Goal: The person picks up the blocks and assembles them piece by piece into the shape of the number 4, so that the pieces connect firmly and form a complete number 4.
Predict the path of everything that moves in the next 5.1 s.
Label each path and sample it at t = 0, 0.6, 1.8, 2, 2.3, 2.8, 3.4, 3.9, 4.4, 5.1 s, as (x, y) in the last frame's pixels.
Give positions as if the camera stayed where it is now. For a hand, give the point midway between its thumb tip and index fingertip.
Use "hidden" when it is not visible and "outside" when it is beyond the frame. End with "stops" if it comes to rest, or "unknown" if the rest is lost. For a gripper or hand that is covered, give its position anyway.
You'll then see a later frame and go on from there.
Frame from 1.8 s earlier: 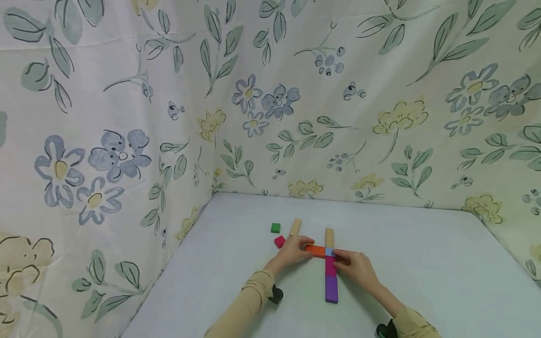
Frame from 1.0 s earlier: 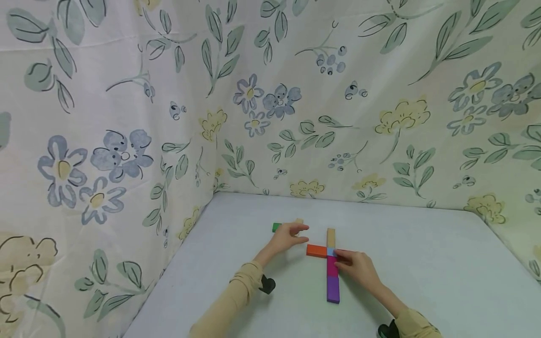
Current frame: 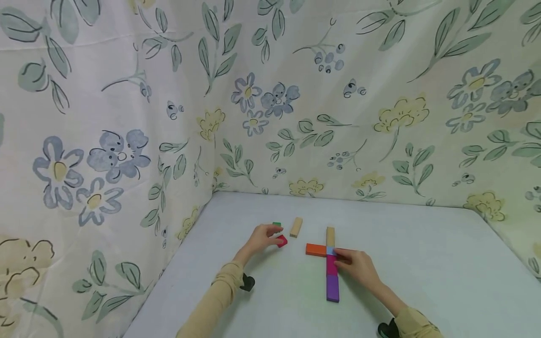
small red cube block: (282, 241) (281, 240) (282, 240) (284, 240) (286, 239) (288, 234) (292, 226) (296, 235) (298, 240) (300, 244)
left hand: (282, 236) (281, 241) (283, 242) (284, 242) (287, 240) (289, 235) (294, 227) (297, 235) (299, 241) (301, 244)

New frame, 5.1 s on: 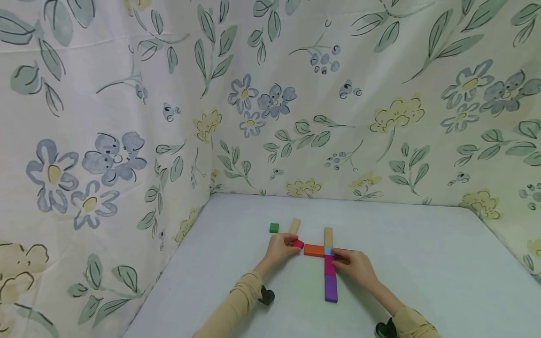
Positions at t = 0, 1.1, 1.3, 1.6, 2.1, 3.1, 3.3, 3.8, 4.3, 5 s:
left hand: (299, 245) (300, 246) (300, 246) (300, 246) (300, 246) (297, 232) (293, 220) (293, 221) (294, 227) (293, 230)

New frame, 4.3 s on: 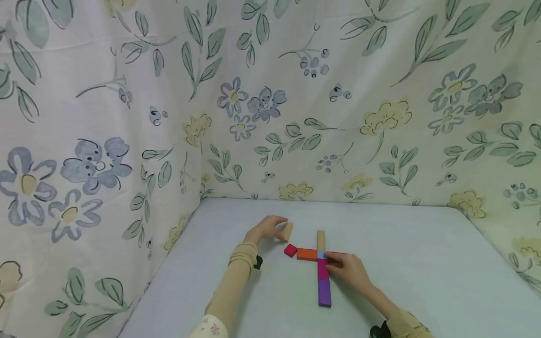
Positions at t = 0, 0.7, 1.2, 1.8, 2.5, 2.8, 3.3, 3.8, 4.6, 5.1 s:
long plain wooden block: (287, 231) (286, 232) (286, 231) (288, 222) (295, 214) (298, 218) (299, 227) (299, 234) stops
left hand: (286, 231) (286, 234) (285, 230) (287, 222) (295, 215) (298, 220) (299, 229) (299, 234) (298, 237) (298, 238)

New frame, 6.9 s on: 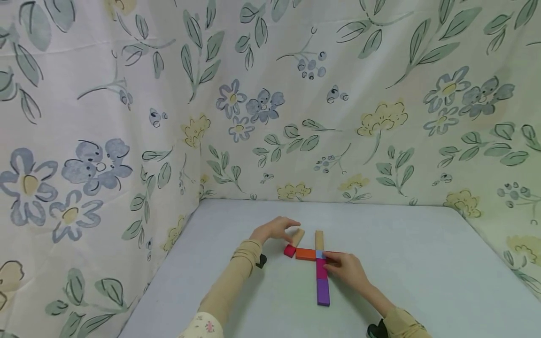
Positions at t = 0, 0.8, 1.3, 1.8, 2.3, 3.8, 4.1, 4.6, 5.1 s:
small green cube block: hidden (265, 233) (265, 233) (265, 233) (265, 233) (271, 220) (277, 212) (287, 203) (295, 207)
left hand: (297, 235) (288, 215) (272, 210) (266, 223) (264, 232) (269, 219) (274, 212) (284, 204) (293, 207)

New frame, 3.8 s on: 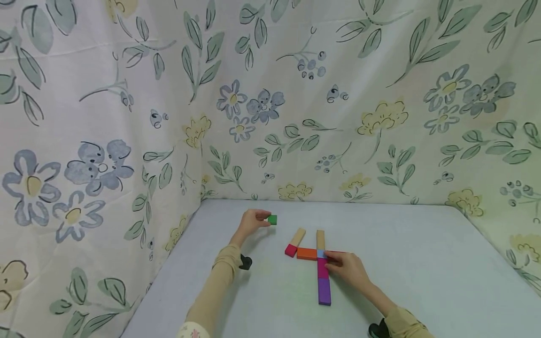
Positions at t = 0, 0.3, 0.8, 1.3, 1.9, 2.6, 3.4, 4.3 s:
small green cube block: (272, 220) (277, 212) (287, 203) (296, 207) (301, 214) (304, 222) (304, 224) (305, 226)
left hand: (270, 219) (275, 212) (285, 204) (293, 206) (299, 213) (303, 222) stops

